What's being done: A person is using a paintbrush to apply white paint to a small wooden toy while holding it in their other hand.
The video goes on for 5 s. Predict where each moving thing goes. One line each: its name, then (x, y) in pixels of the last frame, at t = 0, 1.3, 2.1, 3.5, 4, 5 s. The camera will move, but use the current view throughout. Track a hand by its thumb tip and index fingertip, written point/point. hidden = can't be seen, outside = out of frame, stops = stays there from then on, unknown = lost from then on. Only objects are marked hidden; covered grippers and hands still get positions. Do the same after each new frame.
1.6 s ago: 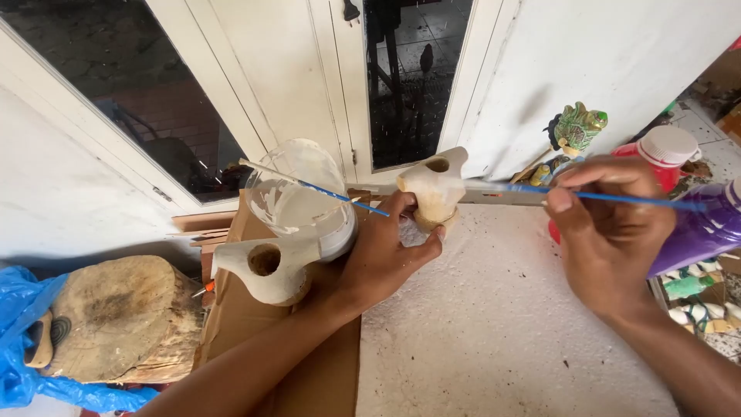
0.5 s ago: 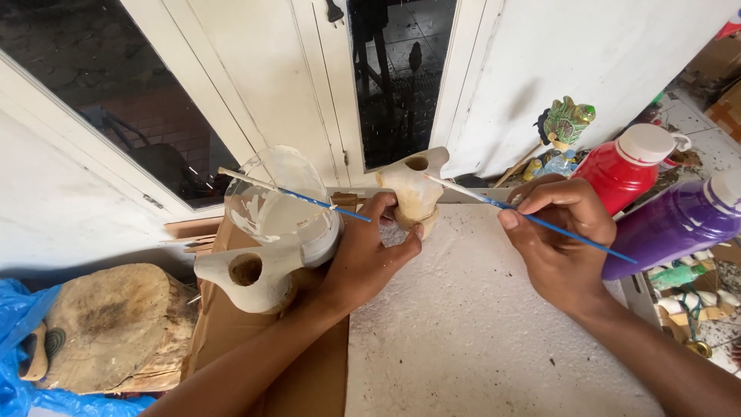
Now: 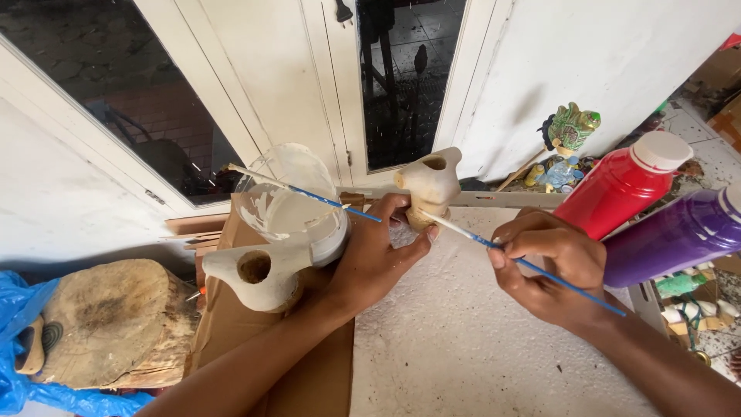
blue-handled paintbrush: (523, 263) (541, 252) (552, 232) (528, 257) (505, 276) (530, 258)
right hand: (490, 251)/(511, 251) (522, 239)/(505, 233) (529, 218)/(538, 216) (506, 241)/(508, 238) (473, 255)/(484, 258) (504, 233)/(505, 239)

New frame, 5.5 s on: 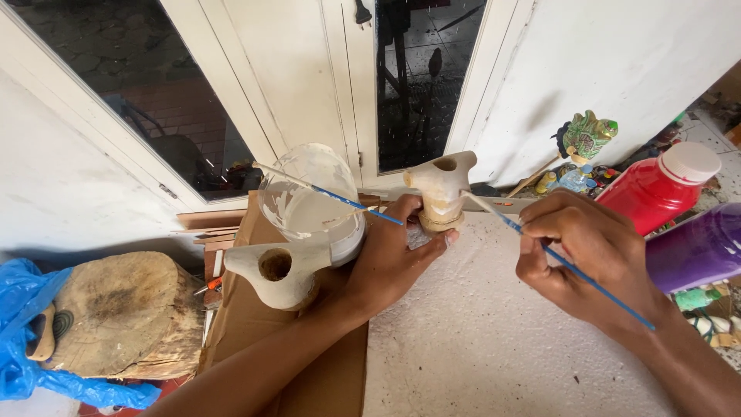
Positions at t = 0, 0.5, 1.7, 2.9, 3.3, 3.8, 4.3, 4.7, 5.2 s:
blue-handled paintbrush: (557, 258) (550, 263) (513, 288) (502, 281) (537, 265) (504, 294) (527, 265) (513, 282) (537, 284)
right hand: (528, 227)/(532, 238) (518, 241)/(525, 247) (499, 263)/(510, 274) (482, 265)/(491, 267) (526, 239)/(529, 251) (489, 268)/(494, 277) (518, 237)/(523, 256) (493, 259)/(498, 267) (514, 249)/(520, 262)

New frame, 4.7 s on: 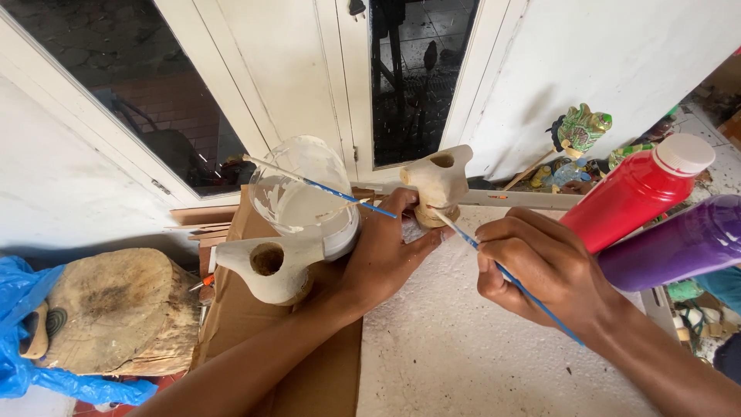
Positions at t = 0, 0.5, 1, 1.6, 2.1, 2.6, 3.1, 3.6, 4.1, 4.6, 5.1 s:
carved wooden toy head: (438, 183) (437, 185) (443, 184) (437, 182) (439, 182) (441, 183) (439, 183) (437, 183) (438, 183) (454, 184) (440, 184)
blue-handled paintbrush: (507, 275) (530, 277) (524, 279) (534, 278) (541, 268) (503, 286) (545, 263) (508, 279) (531, 278) (548, 273) (543, 275)
left hand: (449, 231)/(425, 211) (448, 233)/(423, 209) (452, 231)/(426, 208) (450, 230)/(424, 206) (451, 231)/(423, 208) (449, 230)/(425, 209) (453, 230)/(421, 210) (453, 229)/(422, 209) (450, 230)/(426, 205) (452, 236)/(429, 194) (452, 230)/(430, 196)
right hand: (487, 253)/(492, 260) (508, 242)/(514, 254) (498, 255)/(504, 257) (510, 248)/(517, 255) (525, 230)/(524, 249) (490, 259)/(492, 266) (521, 233)/(528, 240) (491, 258)/(497, 261) (504, 253)/(510, 256) (524, 239)/(527, 247) (516, 250)/(521, 252)

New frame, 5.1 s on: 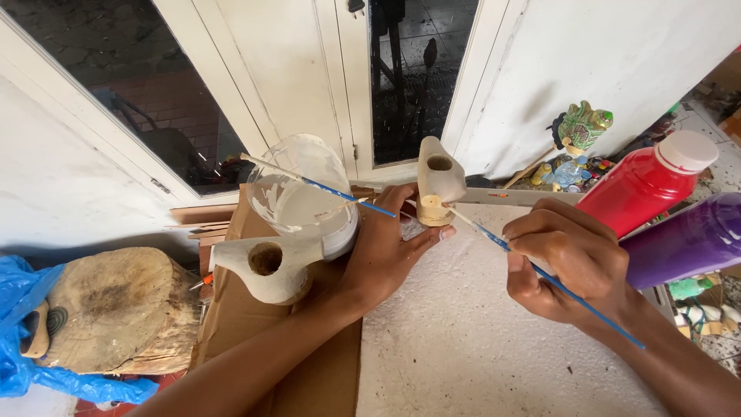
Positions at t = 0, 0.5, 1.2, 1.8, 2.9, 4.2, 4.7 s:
blue-handled paintbrush: (543, 275) (538, 265) (533, 268) (535, 262) (552, 273) (560, 270) (547, 269)
left hand: (452, 229)/(430, 194) (451, 225)/(430, 194) (450, 225)/(435, 204) (444, 230)/(432, 211) (453, 229)/(426, 208) stops
right hand: (515, 249)/(521, 251) (519, 232)/(519, 244) (514, 240)/(512, 251) (513, 235)/(516, 246) (528, 238)/(526, 250) (532, 234)/(530, 246) (519, 239)/(522, 244)

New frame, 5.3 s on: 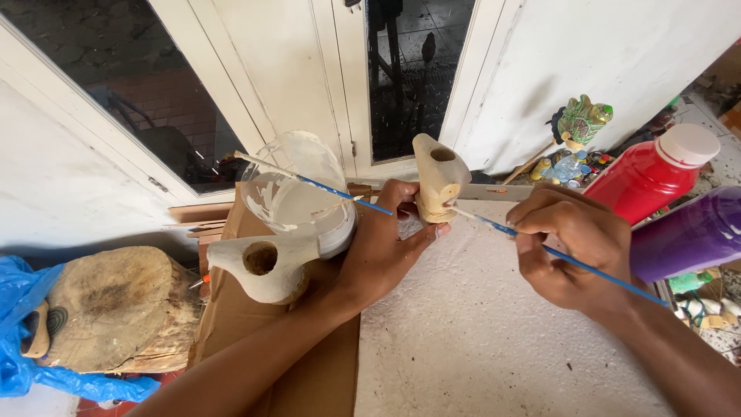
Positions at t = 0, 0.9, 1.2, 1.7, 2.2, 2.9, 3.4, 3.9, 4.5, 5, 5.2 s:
blue-handled paintbrush: (555, 254) (561, 244) (540, 268) (538, 253) (539, 247) (542, 251) (550, 260) (560, 260) (588, 234) (585, 218) (566, 216)
left hand: (444, 225)/(426, 200) (444, 226)/(421, 201) (445, 227)/(418, 200) (445, 227)/(420, 200) (445, 225)/(420, 199) (437, 230)/(425, 193) (443, 226)/(422, 199) (448, 230)/(416, 201) (448, 229)/(417, 201) (452, 234)/(425, 199) (455, 238)/(420, 204)
right hand: (522, 226)/(525, 231) (539, 209)/(541, 217) (512, 240)/(511, 245) (510, 221)/(515, 234) (518, 216)/(520, 228) (514, 219)/(518, 230) (521, 228)/(523, 238) (534, 224)/(531, 234) (560, 202)/(559, 209) (557, 197)/(554, 200) (541, 193)/(537, 197)

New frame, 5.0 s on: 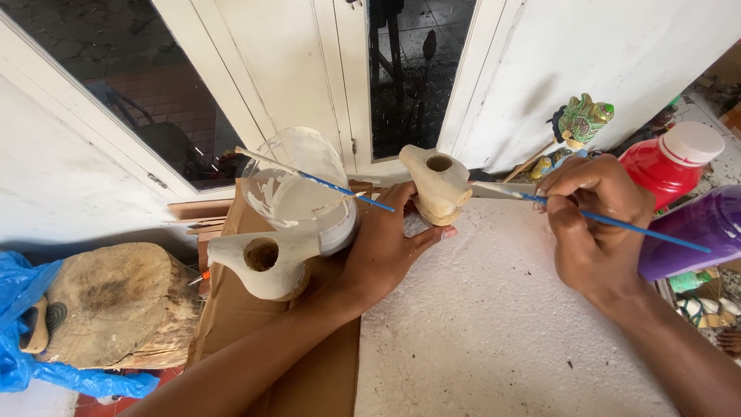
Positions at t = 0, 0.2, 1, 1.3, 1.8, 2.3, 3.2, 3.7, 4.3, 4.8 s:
carved wooden toy head: (438, 184) (443, 188) (448, 197) (454, 199) (459, 206) (460, 202) (460, 203) (457, 209) (458, 202) (450, 209)
blue-handled paintbrush: (588, 215) (569, 214) (561, 193) (558, 192) (586, 170) (571, 167) (329, 119) (319, 134) (379, 82) (369, 119)
left hand: (453, 231)/(427, 196) (457, 235)/(422, 201) (454, 239)/(421, 199) (447, 246)/(422, 206) (460, 245)/(419, 208) (453, 246)/(426, 210) (452, 243)/(425, 210) (452, 243)/(426, 210) (446, 245)/(427, 206) (447, 243)/(430, 206)
right hand: (560, 194)/(557, 197) (544, 190)/(540, 194) (530, 176)/(525, 173) (533, 180)/(524, 169) (576, 167)/(560, 151) (574, 164)/(541, 146) (313, 130)/(314, 133) (315, 143)/(316, 142) (376, 70)/(385, 76) (351, 128)/(362, 123)

